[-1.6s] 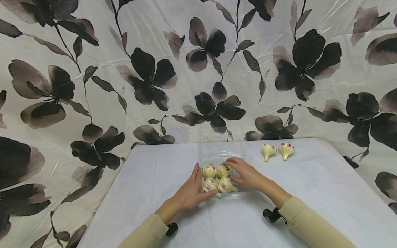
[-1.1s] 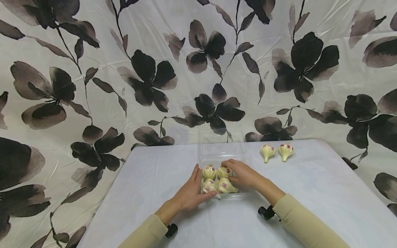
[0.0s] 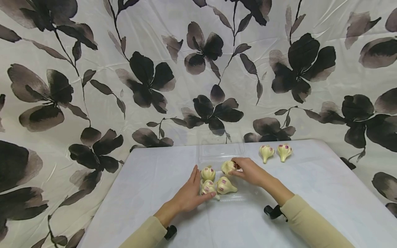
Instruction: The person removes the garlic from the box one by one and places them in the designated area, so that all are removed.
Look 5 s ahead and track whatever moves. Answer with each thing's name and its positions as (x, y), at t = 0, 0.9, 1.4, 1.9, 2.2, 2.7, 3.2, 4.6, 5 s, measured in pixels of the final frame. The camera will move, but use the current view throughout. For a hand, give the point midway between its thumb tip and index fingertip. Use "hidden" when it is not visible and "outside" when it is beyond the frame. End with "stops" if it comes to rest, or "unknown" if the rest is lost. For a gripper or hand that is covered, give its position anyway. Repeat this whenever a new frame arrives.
garlic bulb: (229, 168) (246, 160) (263, 158) (286, 150) (296, 150) (302, 152) stops
right hand: (224, 170) (241, 157) (259, 153) (282, 145) (292, 144) (299, 146) (299, 147) (303, 147) (283, 150)

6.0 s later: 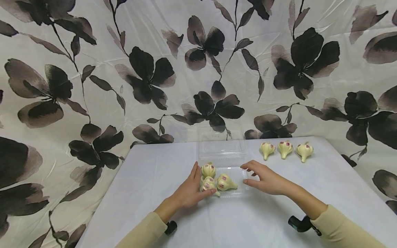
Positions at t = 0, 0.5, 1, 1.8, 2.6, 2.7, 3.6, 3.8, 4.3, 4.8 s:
garlic bulb: (226, 183) (226, 183) (225, 182) (225, 182) (227, 179) (228, 179) (238, 171) (240, 169) (247, 166) (255, 162)
right hand: (235, 173) (225, 177) (218, 177) (214, 180) (218, 177) (219, 177) (230, 169) (233, 167) (240, 163) (251, 158)

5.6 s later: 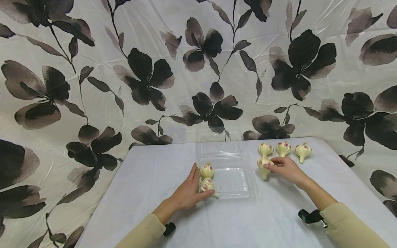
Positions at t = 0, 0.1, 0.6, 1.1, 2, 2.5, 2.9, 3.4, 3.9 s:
right hand: (259, 163) (259, 163) (259, 163) (260, 163) (265, 162) (257, 160) (238, 170) (223, 177) (210, 179)

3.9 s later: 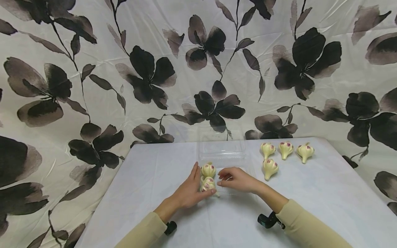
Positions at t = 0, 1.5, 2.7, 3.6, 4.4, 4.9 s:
garlic bulb: (208, 185) (208, 184) (230, 172) (270, 163) (292, 165) (291, 169)
right hand: (212, 179) (200, 182) (224, 167) (263, 157) (285, 160) (285, 162)

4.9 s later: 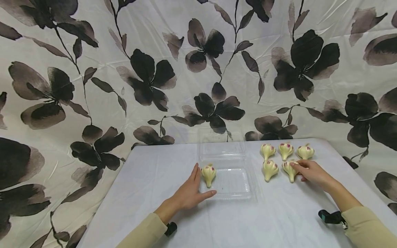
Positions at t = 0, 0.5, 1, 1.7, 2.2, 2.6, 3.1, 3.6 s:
garlic bulb: (208, 174) (208, 174) (208, 174) (208, 174) (208, 174) (208, 176) (226, 170) (265, 165)
right hand: (285, 163) (286, 155) (255, 160) (221, 171) (205, 170) (201, 172) (217, 164) (258, 158)

